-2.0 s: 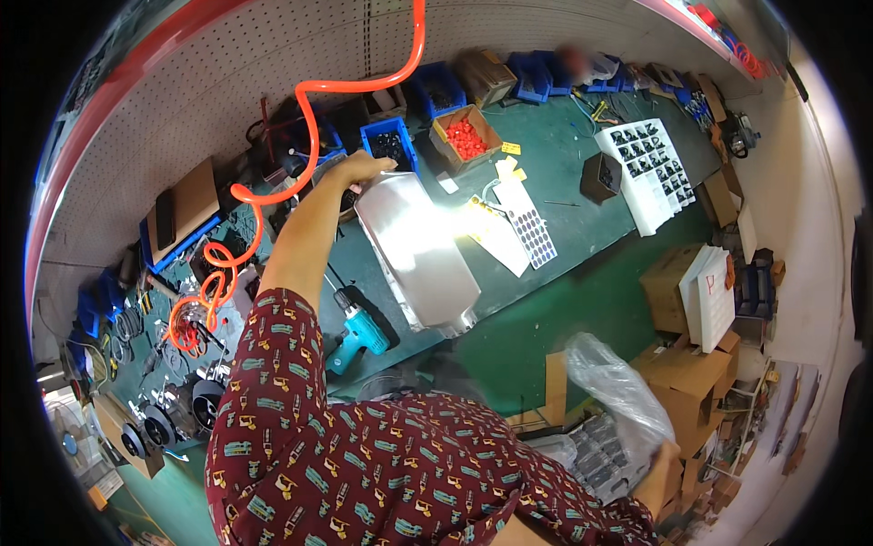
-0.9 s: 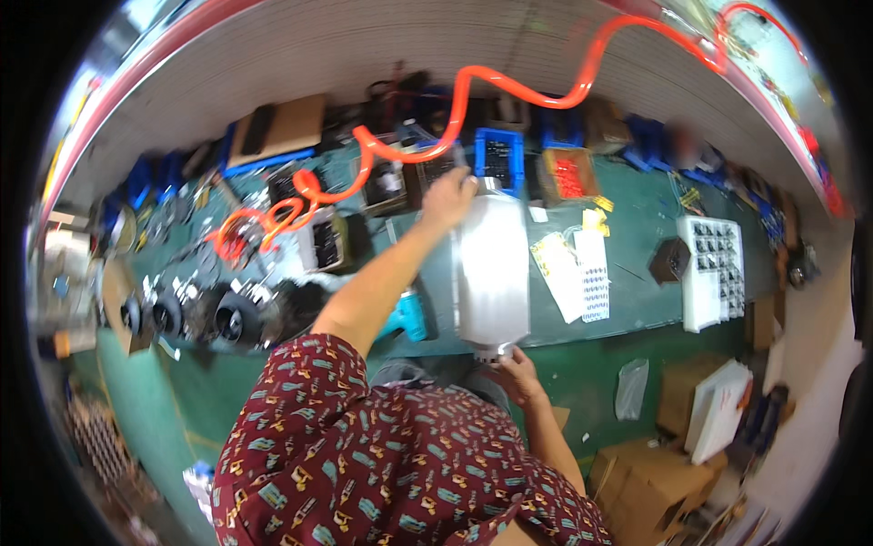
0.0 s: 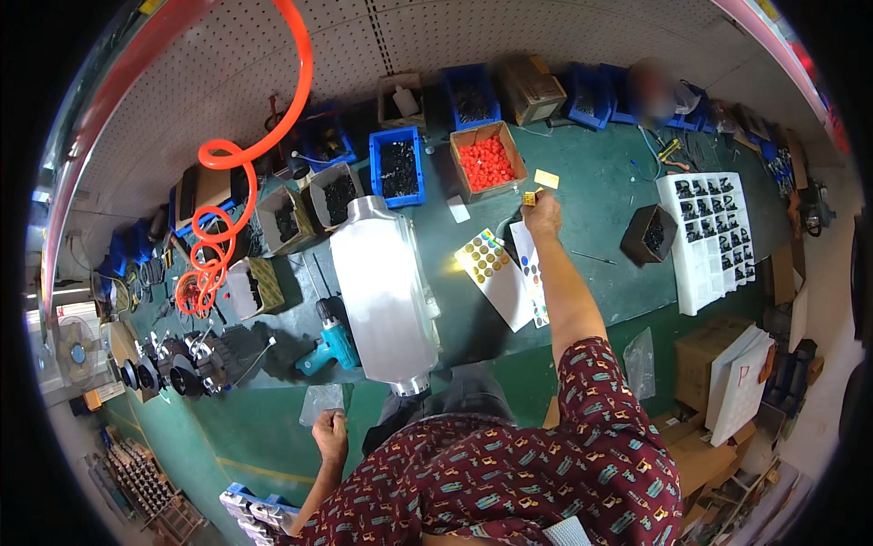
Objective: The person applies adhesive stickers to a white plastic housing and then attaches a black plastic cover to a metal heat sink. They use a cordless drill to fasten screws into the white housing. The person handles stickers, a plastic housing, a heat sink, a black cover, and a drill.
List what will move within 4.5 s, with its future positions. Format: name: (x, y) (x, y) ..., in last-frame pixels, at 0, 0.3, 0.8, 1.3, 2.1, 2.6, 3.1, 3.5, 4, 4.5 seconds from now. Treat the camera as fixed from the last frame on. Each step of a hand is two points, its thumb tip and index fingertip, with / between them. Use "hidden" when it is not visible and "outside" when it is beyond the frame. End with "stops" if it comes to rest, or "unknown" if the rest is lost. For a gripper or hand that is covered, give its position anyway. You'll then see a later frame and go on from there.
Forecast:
yellow rectangular label: (529, 199) (542, 194) (436, 285) (421, 324) (420, 337) (421, 336) (411, 321) (389, 272) (389, 251) (398, 227)
white label backing paper: hidden hidden hidden hidden hidden hidden (385, 357) (447, 289) hidden hidden
left hand: (337, 415)/(342, 418) (325, 394)/(331, 395) (415, 299)/(417, 285) (387, 345)/(386, 340) (383, 353)/(385, 348) (385, 355)/(387, 336) (371, 341)/(375, 326) (344, 304)/(347, 306) (351, 276)/(355, 281) (361, 245)/(359, 250)
right hand: (526, 205)/(539, 199) (544, 187)/(543, 187) (431, 312)/(429, 304) (406, 332)/(399, 337) (392, 343)/(390, 351) (396, 345)/(396, 338) (383, 347)/(378, 334) (457, 295)/(461, 292) (390, 271)/(405, 265) (396, 236)/(404, 234)

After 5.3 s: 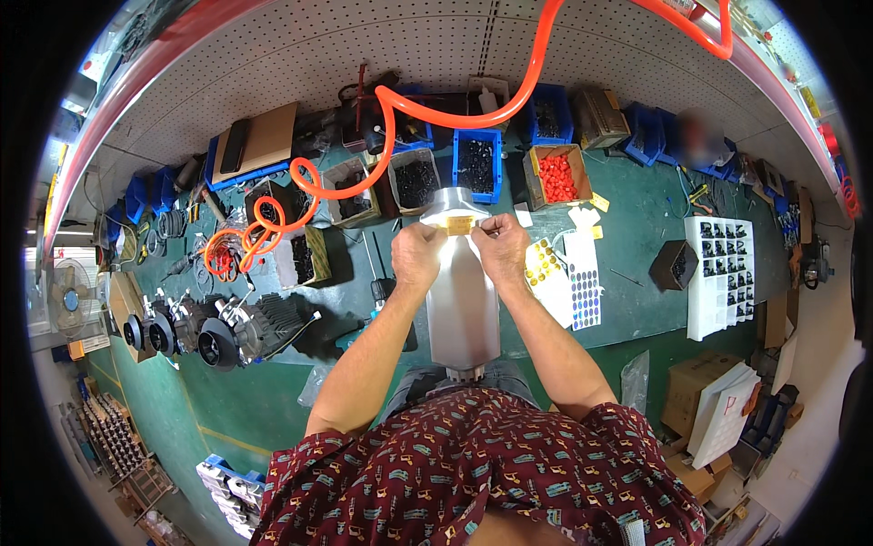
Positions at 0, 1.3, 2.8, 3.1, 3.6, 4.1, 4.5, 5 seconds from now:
left hand: (442, 233)/(432, 238) (421, 361)/(417, 368) (448, 364)/(489, 352) (448, 361)/(491, 351) (440, 360)/(486, 349) (418, 408)/(427, 408) (540, 340)/(539, 338) (527, 310)/(510, 293)
right hand: (475, 228)/(484, 228) (564, 271)/(566, 280) (451, 178)/(450, 175) (452, 178)/(453, 175) (451, 177)/(453, 165) (567, 281)/(573, 274) (537, 290)/(555, 258) (549, 263)/(551, 264)

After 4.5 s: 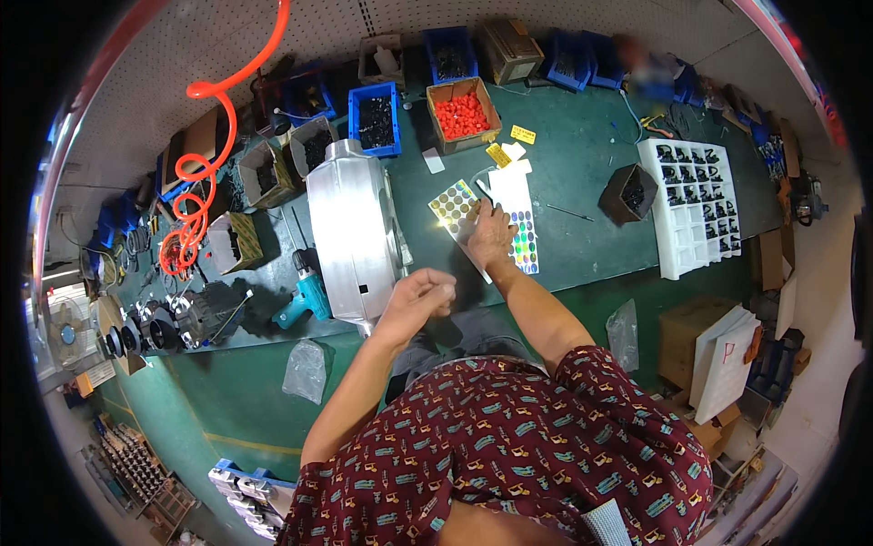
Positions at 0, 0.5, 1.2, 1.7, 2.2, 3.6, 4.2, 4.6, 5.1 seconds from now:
sheet of round gold stickers: (461, 218) (467, 217) (477, 249) (475, 284) (488, 298) (273, 345) (277, 340) (279, 341) (266, 340)
round gold sticker: hidden hidden hidden hidden (481, 223) (375, 260) (372, 263) stops
left hand: (449, 287)/(451, 285) (449, 259)/(432, 244) (459, 238)/(459, 227) (464, 248)/(465, 230) (470, 267)/(471, 216) (273, 335)/(261, 307) (277, 327)/(266, 300) (279, 328)/(269, 299) (265, 328)/(253, 298)
right hand: (471, 239)/(486, 203) (477, 208)/(482, 209) (472, 235)/(469, 216) (480, 227)/(475, 226) (487, 222)/(483, 214) (382, 257)/(400, 240) (382, 259)/(398, 238) (379, 258)/(394, 236) (385, 249)/(411, 231)

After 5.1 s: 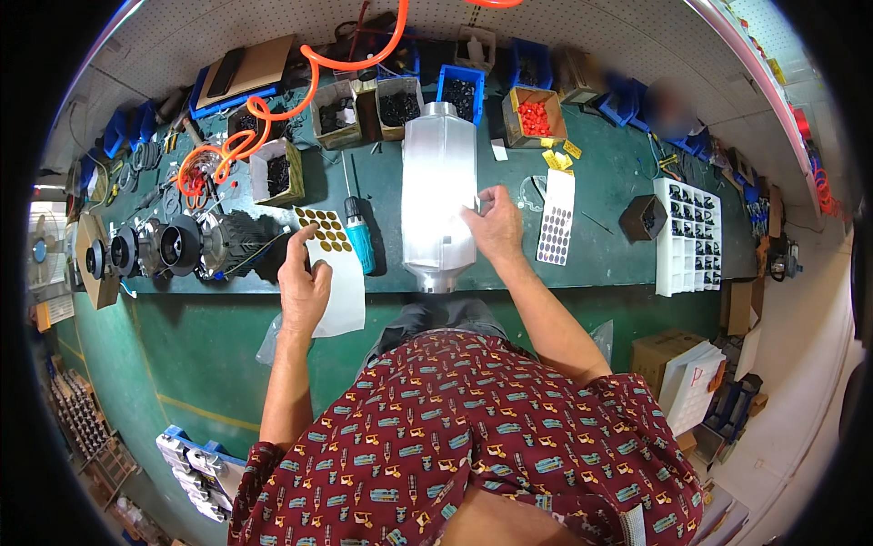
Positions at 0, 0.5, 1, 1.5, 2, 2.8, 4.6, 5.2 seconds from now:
sheet of round gold stickers: (334, 270) (488, 196) (501, 203) (516, 193) stops
sheet of oval holographic stickers: (557, 217) (557, 217) (544, 218) (550, 225) (538, 252) (534, 253) (561, 193) (556, 193)
small oval holographic sticker: hidden hidden hidden hidden hidden (573, 215) (578, 210) (542, 200)
left hand: (315, 264)/(313, 227) (474, 217)/(484, 186) (490, 229)/(480, 211) (548, 222)/(545, 215) (558, 225)/(559, 217) (568, 227)/(568, 218) (557, 209)/(552, 194) (533, 206)/(531, 202)
right hand: (459, 211)/(483, 202) (529, 231)/(548, 228) (541, 236)/(562, 225) (563, 247)/(571, 237) (568, 219)/(568, 211) (578, 217)/(573, 212) (583, 207)/(578, 212) (552, 204)/(547, 195)

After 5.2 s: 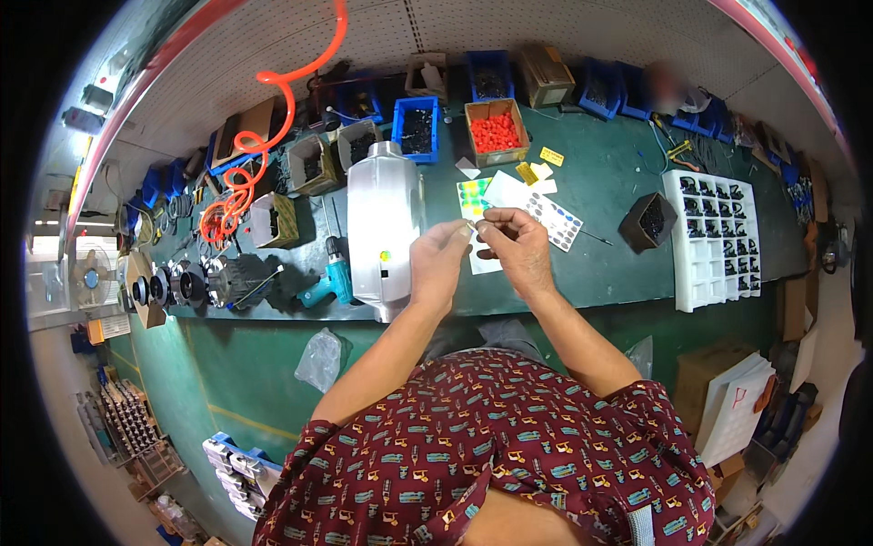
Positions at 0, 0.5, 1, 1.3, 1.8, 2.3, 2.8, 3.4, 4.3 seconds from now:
silver-white housing top cover: (371, 229) (371, 229) (371, 229) (371, 229) (371, 229) (371, 229) (371, 229) (382, 233) (403, 230)
round gold sticker: (385, 255) hidden hidden hidden hidden hidden hidden (405, 255) hidden
small oval holographic sticker: (476, 224) (417, 226) (414, 216) (415, 217) (411, 215) (403, 214) (405, 213) (409, 225) hidden
left hand: (466, 231)/(470, 227) (370, 267)/(371, 256) (363, 321)/(367, 316) (367, 323)/(370, 317) (369, 320)/(373, 315) (373, 320)/(377, 315) (372, 319)/(376, 314) (402, 320)/(419, 313) (427, 316)/(409, 314)
right hand: (483, 227)/(483, 218) (415, 228)/(427, 211) (410, 221)/(421, 205) (409, 222)/(422, 207) (407, 223)/(418, 208) (405, 224)/(413, 207) (406, 225)/(417, 207) (389, 166)/(398, 138) (389, 149)/(404, 149)

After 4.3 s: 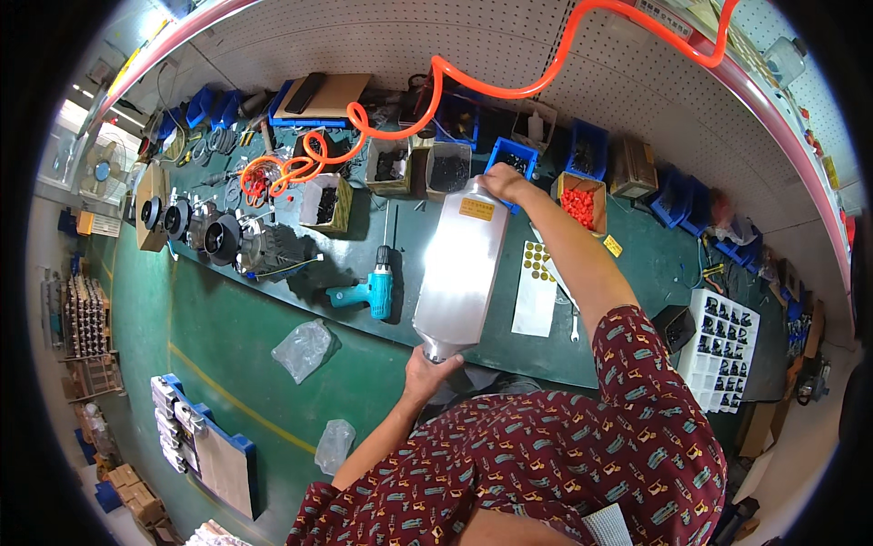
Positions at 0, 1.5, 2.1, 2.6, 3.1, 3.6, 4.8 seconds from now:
silver-white housing top cover: (460, 269) (591, 318) (598, 321) stops
yellow rectangular label: (476, 209) (621, 284) hidden hidden hidden (615, 288) (615, 288)
finned metal heat sink with black fan: (251, 244) (251, 244) (251, 244) (251, 280) (266, 294) (342, 267) (459, 272)
left hand: (457, 358)/(433, 348) (316, 347)/(319, 348) (214, 231)/(221, 219) (233, 307)/(224, 278) (251, 347)/(248, 316) (295, 295)/(293, 272) (413, 316)/(419, 316)
right hand: (469, 182)/(479, 186) (634, 248)/(635, 253) (308, 261)/(303, 292) (298, 271)/(263, 279) (302, 286)/(279, 292) (361, 269)/(380, 250) (466, 259)/(517, 249)

